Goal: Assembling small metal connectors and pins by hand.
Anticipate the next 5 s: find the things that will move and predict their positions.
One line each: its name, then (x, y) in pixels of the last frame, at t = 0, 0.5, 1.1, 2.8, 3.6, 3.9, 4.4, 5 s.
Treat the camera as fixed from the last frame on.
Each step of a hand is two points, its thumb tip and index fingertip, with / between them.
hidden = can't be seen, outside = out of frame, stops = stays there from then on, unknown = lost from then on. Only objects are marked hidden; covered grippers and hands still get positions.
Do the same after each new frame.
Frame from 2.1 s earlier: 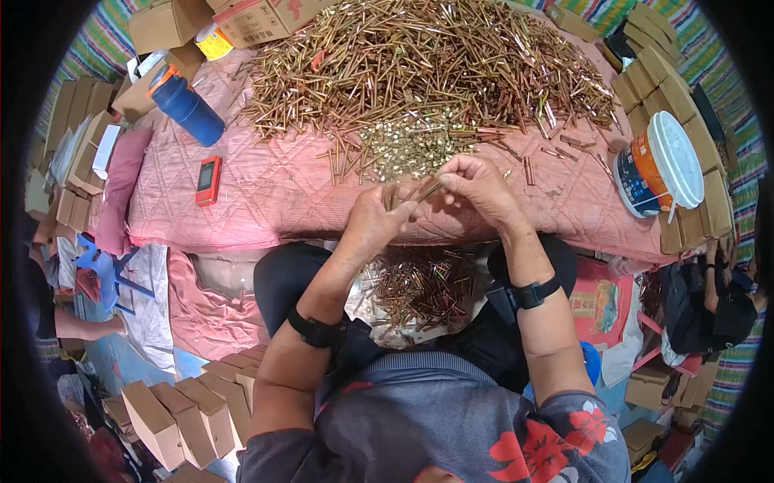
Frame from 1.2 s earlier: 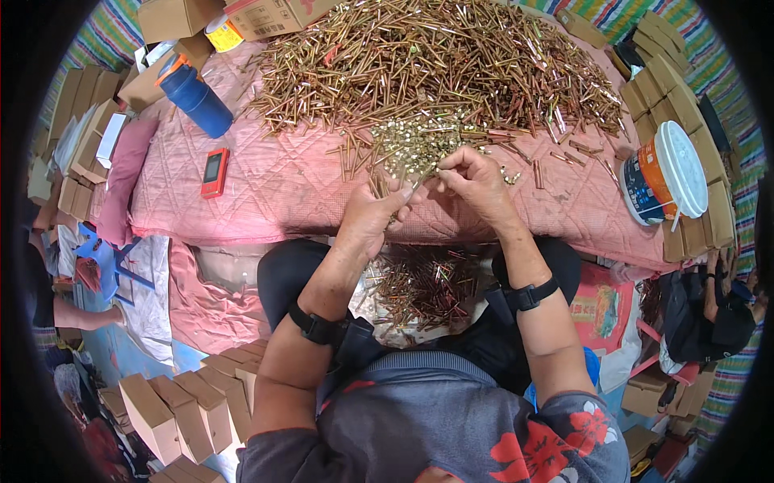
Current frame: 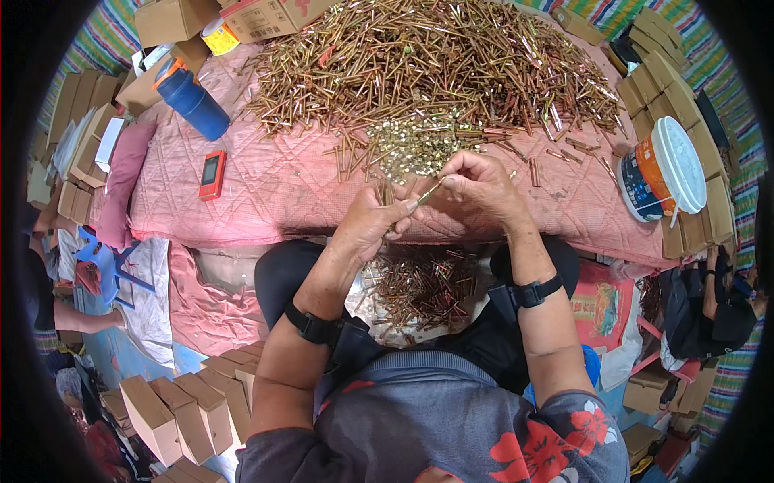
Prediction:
bunch of brass screws: (385, 192) (388, 192) (393, 196) (431, 197) (410, 183) (411, 183) (412, 184) (384, 176)
brass sleeve tube: (533, 171) (533, 171) (533, 171) (480, 176) (449, 175) (450, 179) (445, 180) (414, 171)
left hand: (415, 201)/(413, 201) (419, 199)/(417, 199) (425, 207)/(423, 205) (455, 203)/(454, 202) (440, 184)/(441, 184) (443, 189)/(441, 187) (442, 189)/(440, 187) (412, 171)/(416, 175)
right hand: (446, 181)/(442, 180) (440, 176)/(442, 175) (443, 181)/(448, 187) (485, 171)/(484, 171) (471, 193)/(469, 188) (471, 183)/(468, 177) (478, 169)/(473, 164) (451, 199)/(445, 193)

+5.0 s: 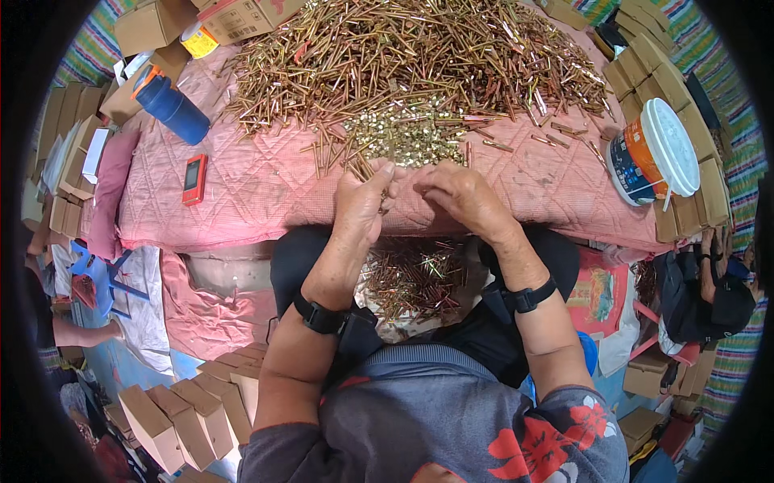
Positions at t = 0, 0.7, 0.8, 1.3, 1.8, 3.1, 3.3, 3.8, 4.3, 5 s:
bunch of brass screws: (362, 170) (384, 176) (388, 179) (395, 184) (399, 186) (407, 196) (396, 182) (401, 183) (398, 178) (404, 184)
brass sleeve tube: (391, 163) (424, 171) (427, 172) (438, 180) (441, 185) (448, 213) hidden hidden hidden hidden
brass sleeve tube: (468, 153) (468, 153) (468, 153) (468, 153) (468, 153) (468, 153) (468, 153) (468, 153) (464, 160) (445, 175)
left hand: (390, 164)/(394, 167) (416, 180)/(417, 179) (421, 184)/(421, 182) (425, 194)/(426, 193) (427, 197)/(427, 194) (433, 209)/(432, 204) (421, 198)/(423, 188) (422, 192)/(423, 186) (425, 180)/(428, 180) (435, 186)/(435, 188)
right hand: (431, 190)/(425, 184) (452, 165)/(449, 160) (458, 158)/(456, 155) (453, 169)/(452, 164) (452, 173)/(452, 170) (471, 148)/(475, 158) (463, 177)/(463, 174) (474, 156)/(477, 144) (465, 152)/(467, 144) (453, 163)/(454, 162)

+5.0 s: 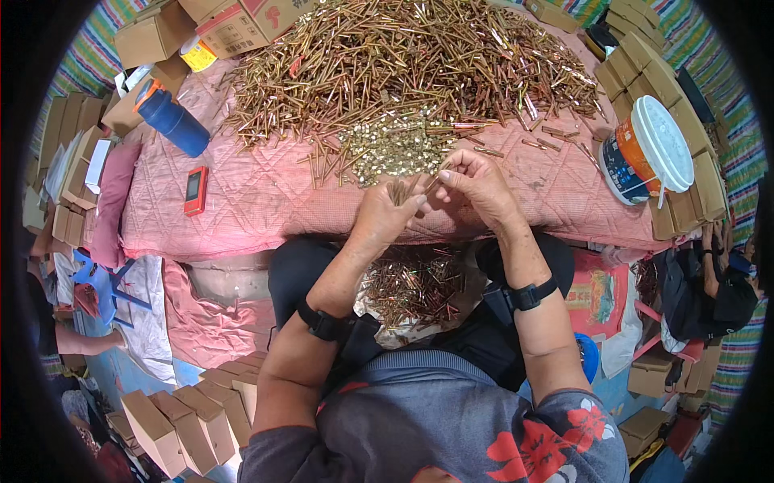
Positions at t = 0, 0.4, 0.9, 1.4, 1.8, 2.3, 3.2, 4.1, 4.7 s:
bunch of brass screws: (398, 192) (382, 181) (385, 184) (393, 189) stops
brass sleeve tube: (435, 181) (418, 175) (419, 178) (432, 187) (433, 189) (436, 191) hidden hidden hidden
brass sleeve tube: (489, 151) (489, 151) (489, 151) (489, 151) (489, 151) (489, 151) (485, 149) (438, 170) (435, 178)
left hand: (427, 193)/(428, 195) (415, 185)/(414, 185) (416, 190)/(413, 189) (425, 199)/(428, 201) (425, 201)/(426, 204) (427, 203)/(426, 204) (418, 197)/(422, 198) (421, 193)/(423, 200) (423, 194)/(422, 192)
right hand: (445, 170)/(446, 169) (458, 174)/(455, 170) (451, 191)/(446, 182) (451, 172)/(450, 168) (449, 175)/(446, 170) (441, 178)/(445, 178) (492, 156)/(492, 148) (452, 162)/(450, 159) (443, 172)/(443, 170)

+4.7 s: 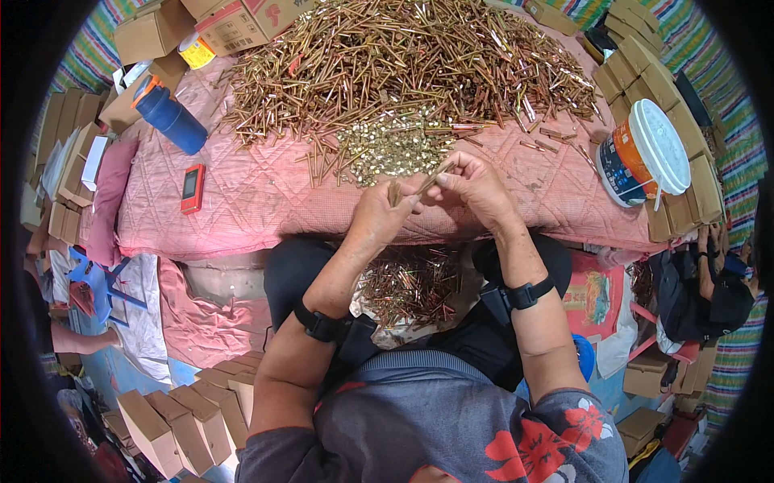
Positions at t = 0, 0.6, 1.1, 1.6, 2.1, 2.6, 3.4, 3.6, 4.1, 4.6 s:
bunch of brass screws: (393, 193) (371, 181) (378, 185) (384, 189) (383, 189) (383, 192) (383, 193) (381, 191) (385, 192) (400, 201)
brass sleeve tube: (433, 179) (409, 172) (418, 179) (428, 186) (429, 191) (434, 196) (431, 195) (427, 193) (429, 191) hidden
left hand: (421, 194)/(420, 192) (406, 182)/(409, 178) (412, 189)/(413, 186) (416, 198)/(417, 196) (414, 202)/(419, 199) (416, 203)/(420, 207) (414, 202)/(418, 203) (414, 200)/(417, 201) (418, 200)/(421, 202) (426, 209)/(426, 215)
right hand: (441, 172)/(441, 171) (455, 173)/(456, 171) (447, 183)/(446, 176) (445, 181)/(445, 177) (446, 184)/(444, 178) (452, 188)/(450, 182) (448, 184)/(447, 184) (441, 179)/(444, 182) (440, 174)/(447, 182) (486, 137)/(485, 135)

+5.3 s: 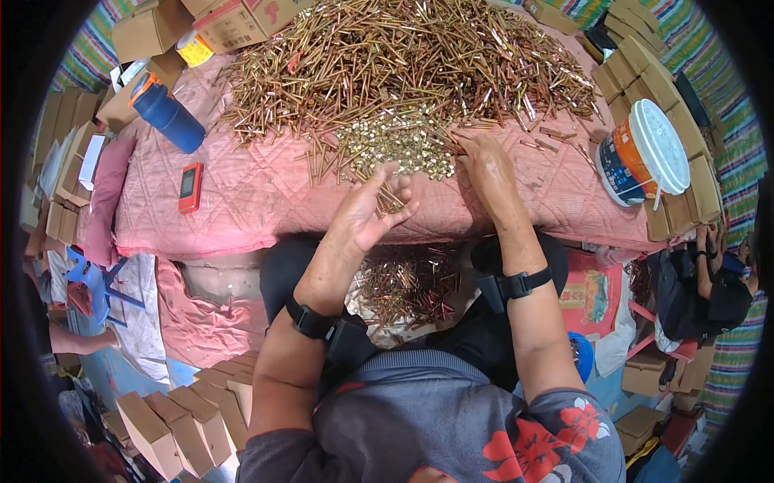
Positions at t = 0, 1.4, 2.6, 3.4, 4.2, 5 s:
bunch of brass screws: (385, 194) (392, 181) (400, 185) (387, 179) (395, 182) (395, 185)
pinkish brass sleeve tube: (461, 140) (443, 171) (438, 181) (417, 176) (429, 183) (429, 185)
left hand: (382, 165)/(395, 169) (413, 184)/(411, 183) (422, 200)/(421, 193) (408, 185)/(405, 183) (418, 193)/(419, 187) (418, 196)/(417, 192)
right hand: (467, 158)/(465, 147) (445, 175)/(443, 163) (444, 177)/(446, 171) (439, 169)/(439, 164) (444, 175)/(438, 169) (442, 176)/(440, 174)

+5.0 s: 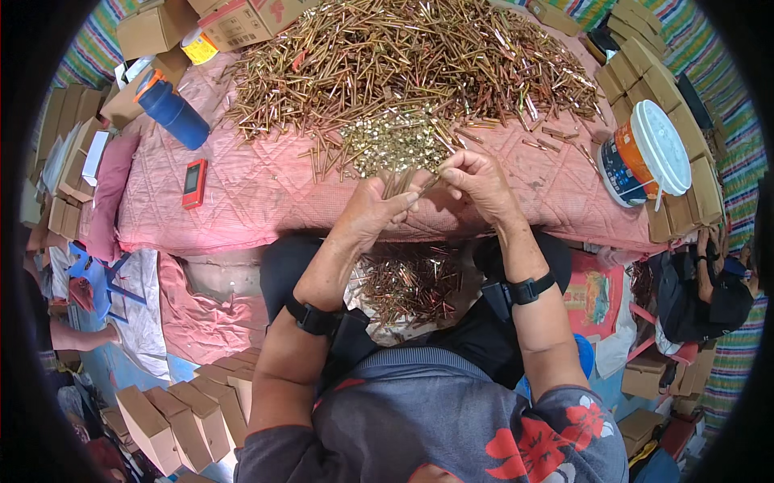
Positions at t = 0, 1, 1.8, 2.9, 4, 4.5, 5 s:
bunch of brass screws: (397, 182) (384, 174) (393, 179) (401, 184) (401, 184) (402, 186) (417, 201)
pinkish brass sleeve tube: (431, 182) (411, 171) (426, 177) (433, 185) (432, 187) (434, 189) (443, 219)
left hand: (419, 194)/(419, 190) (404, 182)/(402, 180) (415, 187)/(416, 185) (422, 194)/(423, 189) (423, 196)/(420, 193) (423, 197)/(422, 194) (436, 208)/(433, 211)
right hand: (444, 174)/(442, 172) (459, 170)/(456, 168) (450, 163)/(449, 160) (443, 174)/(445, 173) (441, 172)/(442, 173) (444, 175)/(443, 175) (477, 145)/(475, 157)

